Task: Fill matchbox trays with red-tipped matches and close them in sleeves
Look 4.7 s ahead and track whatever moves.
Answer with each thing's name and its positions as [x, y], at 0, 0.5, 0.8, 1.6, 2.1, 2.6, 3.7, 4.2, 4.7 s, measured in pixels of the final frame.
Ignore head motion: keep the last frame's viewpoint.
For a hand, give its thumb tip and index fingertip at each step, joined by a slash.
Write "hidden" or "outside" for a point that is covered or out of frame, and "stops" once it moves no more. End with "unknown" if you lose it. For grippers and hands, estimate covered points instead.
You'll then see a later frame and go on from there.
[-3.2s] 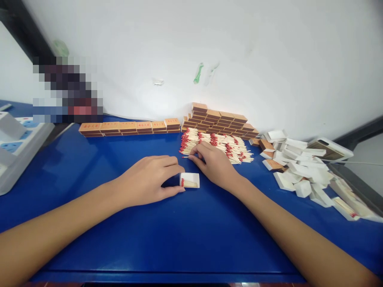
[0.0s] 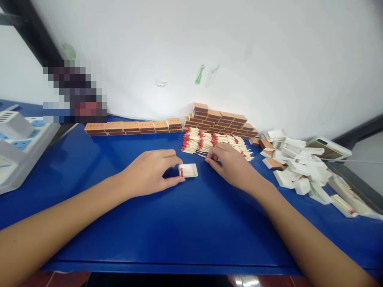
small bunch of red-tipped matches: [203, 156] [203, 156] [203, 156] [188, 167] [188, 167] hidden hidden hidden hidden
right hand: [208, 158]/[210, 161] [209, 157]/[212, 162] [208, 155]/[209, 157] [192, 163]/[192, 169] [194, 164]/[193, 168] [207, 152]/[206, 155] [204, 152]/[204, 156] [207, 152]/[207, 156] [203, 158]/[203, 161]

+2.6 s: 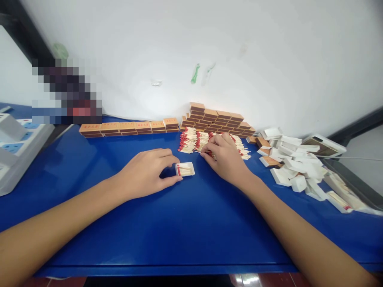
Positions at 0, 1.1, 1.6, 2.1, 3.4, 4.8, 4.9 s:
small bunch of red-tipped matches: hidden [199, 152] [201, 153] [195, 158] [186, 171] hidden hidden
right hand: [204, 151]/[203, 154] [201, 152]/[202, 155] [204, 152]/[204, 155] [200, 158]/[200, 160] [196, 162]/[193, 166] [211, 163]/[211, 167] [209, 163]/[210, 167]

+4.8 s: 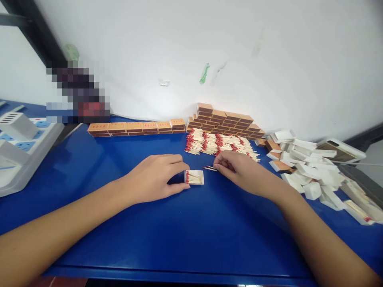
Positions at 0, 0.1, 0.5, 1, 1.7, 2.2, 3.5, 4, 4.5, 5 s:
small bunch of red-tipped matches: [211, 168] [211, 168] [210, 167] [210, 169] [193, 174] hidden hidden hidden hidden hidden
small bunch of red-tipped matches: hidden hidden hidden hidden hidden [225, 161] [223, 163] [223, 163] [220, 164] [194, 177]
right hand: [219, 166]/[218, 170] [217, 165]/[217, 169] [217, 164]/[217, 169] [211, 167]/[214, 171] [201, 178]/[199, 179] [230, 163]/[229, 167] [224, 163]/[227, 167] [222, 163]/[226, 167] [219, 164]/[223, 169] [203, 178]/[202, 179]

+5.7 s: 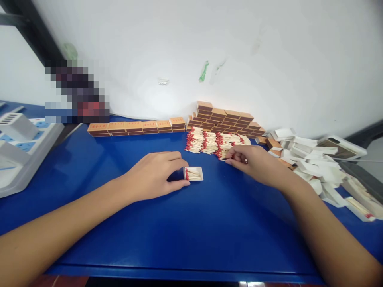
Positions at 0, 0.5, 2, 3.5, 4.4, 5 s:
red-tipped match: [227, 159] [210, 163] hidden hidden hidden hidden
small bunch of red-tipped matches: hidden hidden hidden [226, 158] [226, 161] [220, 165]
right hand: [229, 161]/[229, 163] [215, 163]/[217, 168] [229, 160]/[231, 165] [230, 158]/[233, 163] [229, 162]/[231, 164] [223, 164]/[225, 169]

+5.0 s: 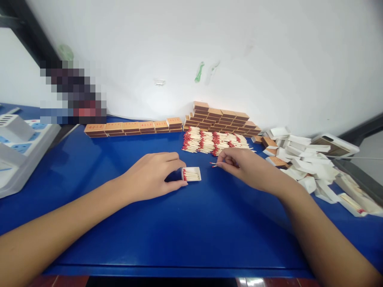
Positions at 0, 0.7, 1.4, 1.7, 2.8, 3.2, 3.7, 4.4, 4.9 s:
small bunch of red-tipped matches: [216, 164] [219, 167] [192, 173] hidden hidden hidden hidden hidden hidden
small bunch of red-tipped matches: hidden hidden hidden hidden [224, 157] [222, 158] [221, 159] [193, 173] hidden
right hand: [219, 163]/[222, 168] [219, 165]/[224, 170] [194, 173]/[196, 175] [214, 157]/[216, 161] [228, 155]/[227, 157] [225, 158]/[226, 161] [225, 160]/[227, 164] [202, 175]/[200, 175] [207, 166]/[209, 169]

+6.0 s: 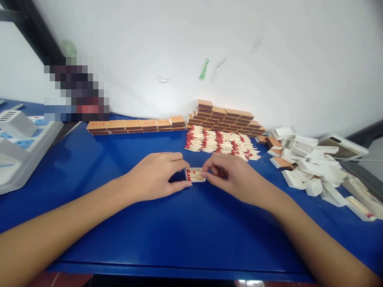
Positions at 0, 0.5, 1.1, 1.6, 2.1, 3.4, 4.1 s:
red-tipped match: [199, 173] [208, 167] [206, 153] hidden hidden hidden hidden
right hand: [204, 173]/[205, 176] [211, 166]/[212, 167] [208, 153]/[208, 155] [210, 153]/[210, 157] [209, 155]/[208, 157] [227, 155]/[229, 159] [227, 156]/[228, 161]

